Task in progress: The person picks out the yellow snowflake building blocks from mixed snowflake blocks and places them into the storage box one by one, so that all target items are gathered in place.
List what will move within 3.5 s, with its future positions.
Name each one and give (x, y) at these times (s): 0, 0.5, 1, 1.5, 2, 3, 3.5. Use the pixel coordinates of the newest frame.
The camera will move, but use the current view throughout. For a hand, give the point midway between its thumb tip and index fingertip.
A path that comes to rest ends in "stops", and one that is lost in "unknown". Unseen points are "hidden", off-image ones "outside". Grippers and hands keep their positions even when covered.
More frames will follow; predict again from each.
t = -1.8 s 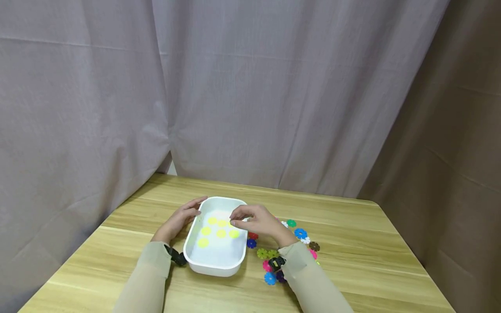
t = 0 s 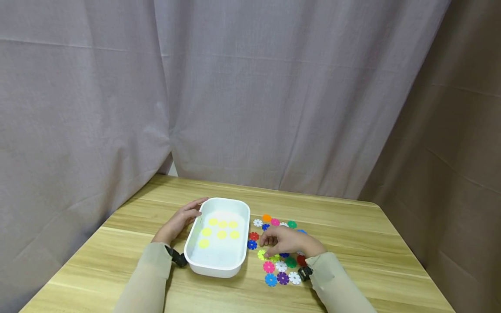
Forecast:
yellow snowflake block: (262, 255) (262, 254) (261, 253) (261, 253) (261, 253) (261, 242) (260, 233)
right hand: (271, 249) (272, 251) (271, 251) (270, 251) (270, 252) (269, 240) (268, 232)

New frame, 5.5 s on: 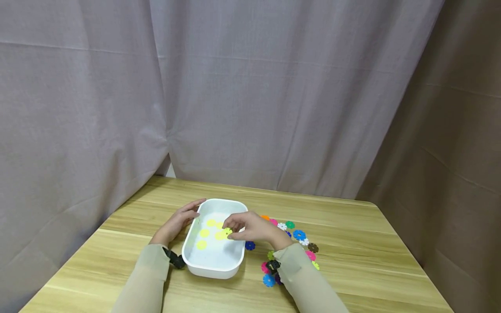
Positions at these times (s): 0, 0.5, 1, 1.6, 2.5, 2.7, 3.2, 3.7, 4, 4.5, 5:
yellow snowflake block: (227, 232) (221, 235) (216, 241) (216, 244) (216, 244) (216, 244) (216, 245) stops
right hand: (235, 232) (228, 235) (224, 240) stops

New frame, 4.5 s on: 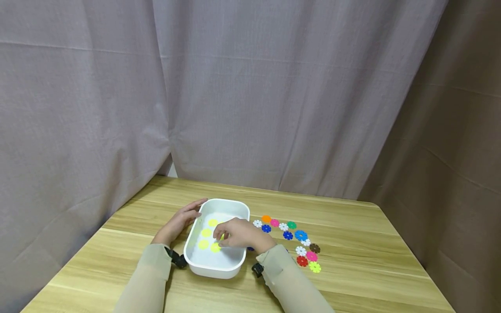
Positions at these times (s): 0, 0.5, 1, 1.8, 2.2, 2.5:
right hand: (226, 241) (226, 240) (225, 239) (234, 231) (250, 227) (263, 226)

